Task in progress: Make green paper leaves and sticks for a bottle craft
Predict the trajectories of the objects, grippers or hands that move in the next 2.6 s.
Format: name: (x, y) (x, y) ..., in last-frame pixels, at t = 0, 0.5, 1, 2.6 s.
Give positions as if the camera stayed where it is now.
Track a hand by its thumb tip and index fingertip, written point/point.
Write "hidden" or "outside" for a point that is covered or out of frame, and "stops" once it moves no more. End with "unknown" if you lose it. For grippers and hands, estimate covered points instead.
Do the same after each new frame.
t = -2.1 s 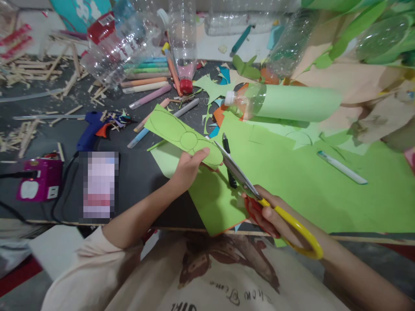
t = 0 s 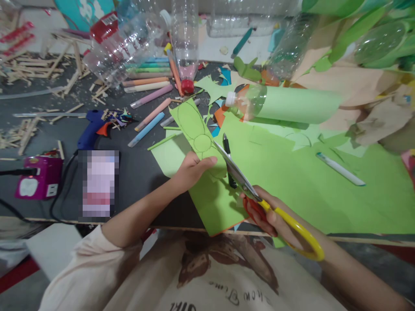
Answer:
green paper strip with drawn outlines: (199, 139) (206, 140) (215, 141) (213, 146)
left hand: (224, 159)/(216, 175) (224, 158)/(214, 176) (228, 158)/(217, 178) (217, 149)/(204, 164)
right hand: (268, 215)/(239, 203) (268, 214)/(240, 204) (268, 216)/(235, 203) (258, 209)/(237, 208)

